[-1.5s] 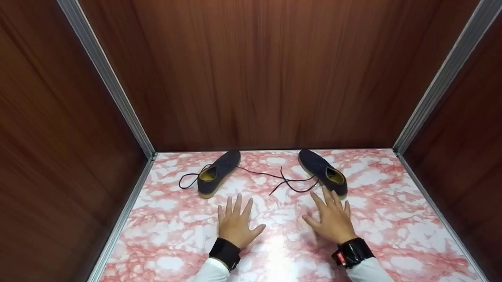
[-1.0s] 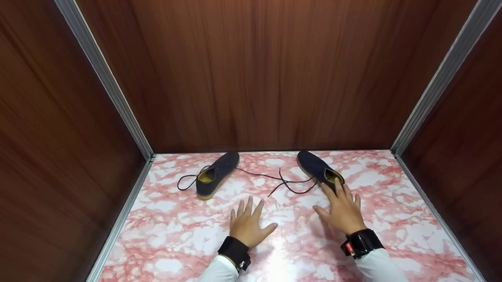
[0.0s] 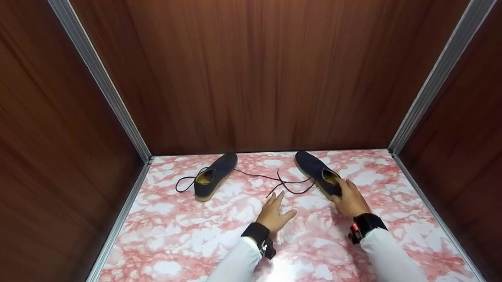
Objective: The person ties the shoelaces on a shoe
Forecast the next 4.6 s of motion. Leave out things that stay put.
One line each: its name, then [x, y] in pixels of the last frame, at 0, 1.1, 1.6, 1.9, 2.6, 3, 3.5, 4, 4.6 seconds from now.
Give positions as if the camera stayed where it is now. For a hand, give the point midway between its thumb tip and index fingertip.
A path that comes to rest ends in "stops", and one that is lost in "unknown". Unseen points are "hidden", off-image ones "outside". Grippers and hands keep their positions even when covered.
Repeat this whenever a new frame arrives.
navy shoe with yellow lining: [318, 174] [310, 192] [299, 209] [291, 216] [278, 219] stops
dark shoelace: [296, 183] [284, 188] [277, 192] [274, 196] [261, 200] [261, 200] [272, 212] [275, 212] [277, 209]
left hand: [294, 198] [296, 195] [294, 206] [288, 215] [275, 221] [271, 217] [267, 216] [268, 213] [270, 200]
right hand: [338, 184] [321, 205] [301, 227] [293, 239] [288, 230] [286, 210] [286, 213] [294, 216] [301, 201]

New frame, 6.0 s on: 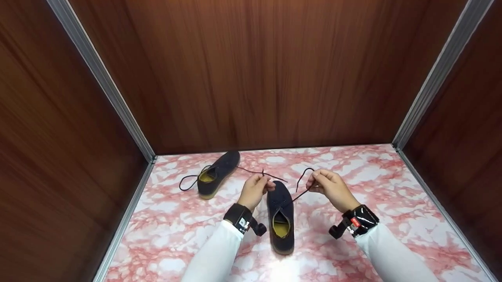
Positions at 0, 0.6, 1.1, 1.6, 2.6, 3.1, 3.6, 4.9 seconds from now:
left hand: [273, 176] [283, 172] [293, 186] [281, 196] [294, 201] [296, 203] [292, 197] [288, 197]
right hand: [314, 174] [321, 169] [324, 170] [321, 169] [313, 165] [286, 156] [311, 169] [298, 203]

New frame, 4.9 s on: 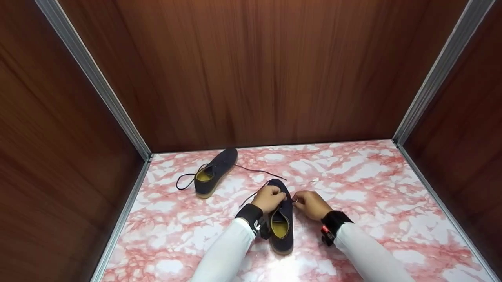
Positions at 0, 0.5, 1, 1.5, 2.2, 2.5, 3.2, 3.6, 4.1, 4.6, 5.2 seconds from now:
left hand: [287, 196] [286, 192] [281, 188] [279, 189] [281, 189] [280, 189] [281, 188] [279, 188] [277, 192] [274, 195] [274, 196]
right hand: [297, 202] [298, 203] [303, 201] [304, 194] [299, 186] [298, 180] [295, 180] [289, 192] [287, 202] stops

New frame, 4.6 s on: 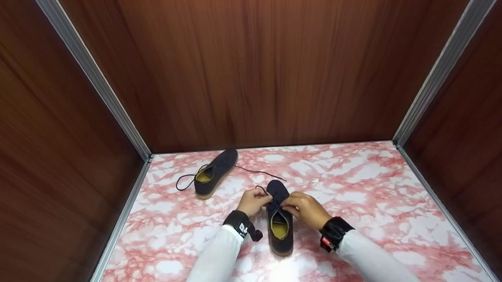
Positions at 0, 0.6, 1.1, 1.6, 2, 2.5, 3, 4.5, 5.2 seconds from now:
left hand: [274, 196] [274, 197] [274, 197] [274, 197] [274, 197] [274, 197] [274, 198] [271, 185] [265, 178]
right hand: [286, 204] [285, 202] [297, 190] [291, 192] [286, 191] [285, 194] [289, 190] [310, 174] [299, 179]

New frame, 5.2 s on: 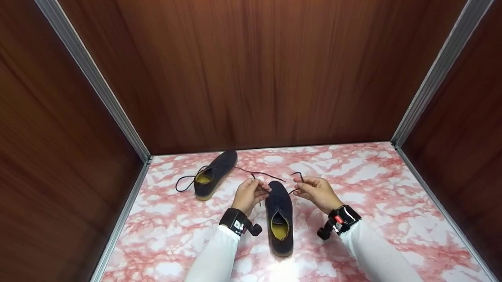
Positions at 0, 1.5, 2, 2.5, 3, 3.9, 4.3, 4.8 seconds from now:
dark shoelace: [281, 200] [279, 206] stops
left hand: [265, 179] [257, 186] [254, 188] [255, 193] [260, 189] [261, 187] [264, 187] [267, 194]
right hand: [299, 179] [313, 180] [314, 182] [314, 183] [312, 183] [312, 186] stops

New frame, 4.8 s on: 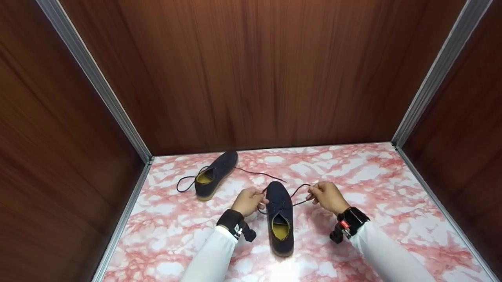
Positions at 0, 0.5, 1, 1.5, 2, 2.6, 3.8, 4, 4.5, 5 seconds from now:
dark shoelace: [280, 208] [280, 208] [279, 208] [280, 208] [275, 205] [271, 203] [268, 205] stops
left hand: [267, 194] [268, 200] [267, 205] [270, 207] [269, 208] [270, 206] [270, 204] [265, 202] [252, 198] [256, 200]
right hand: [313, 188] [312, 185] [311, 179] [303, 174] [278, 172] [285, 194] [279, 213] [280, 210] [280, 206] [280, 206]

